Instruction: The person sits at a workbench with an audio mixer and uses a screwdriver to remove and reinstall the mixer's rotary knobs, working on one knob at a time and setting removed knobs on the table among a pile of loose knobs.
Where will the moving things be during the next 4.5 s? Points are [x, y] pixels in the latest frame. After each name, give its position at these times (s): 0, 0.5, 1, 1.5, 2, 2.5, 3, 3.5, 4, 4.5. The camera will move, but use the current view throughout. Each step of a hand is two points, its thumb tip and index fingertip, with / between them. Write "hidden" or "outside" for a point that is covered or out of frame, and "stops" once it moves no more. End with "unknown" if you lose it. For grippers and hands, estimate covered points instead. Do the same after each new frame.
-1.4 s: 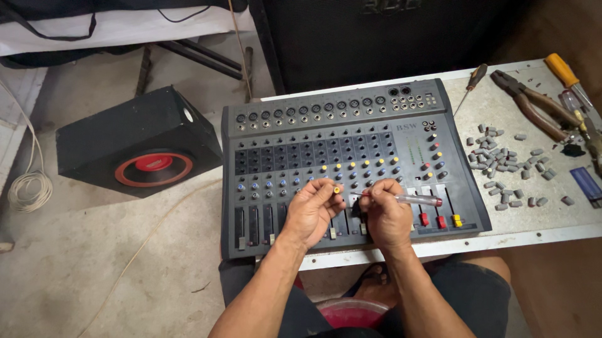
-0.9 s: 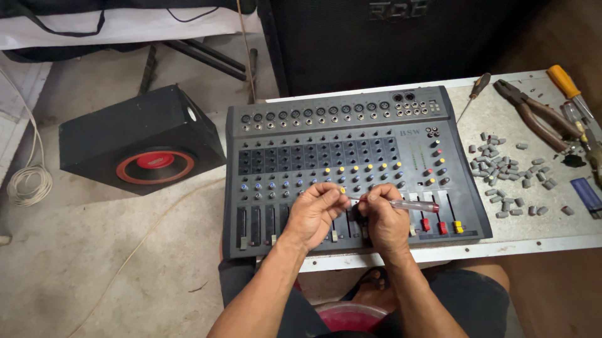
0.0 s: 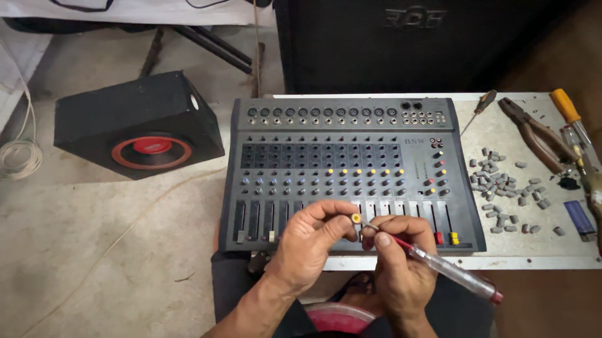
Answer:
clear screwdriver with red cap: [435, 262] [416, 244] [380, 208] [377, 209] [378, 210] [378, 209] [379, 210] [379, 211] [389, 220] [443, 245]
yellow-capped rotary knob: [357, 219] [323, 190] [315, 173] [316, 172] [317, 172] [317, 172] [315, 173] [316, 175] stops
left hand: [346, 220]/[355, 212] [316, 193]/[320, 184] [313, 175]/[315, 169] [316, 173]/[314, 156] [312, 170]/[316, 158] [316, 171]/[320, 161] [305, 177]/[315, 171] [307, 184]/[317, 173] [312, 187]/[319, 175] [407, 215]/[402, 183]
right hand: [381, 235]/[388, 227] [373, 219]/[378, 212] [348, 191]/[350, 190] [347, 195]/[348, 193] [348, 196]/[350, 193] [347, 195]/[349, 193] [348, 196]/[350, 193] [348, 197]/[350, 194] [358, 200]/[360, 197] [442, 216]/[440, 207]

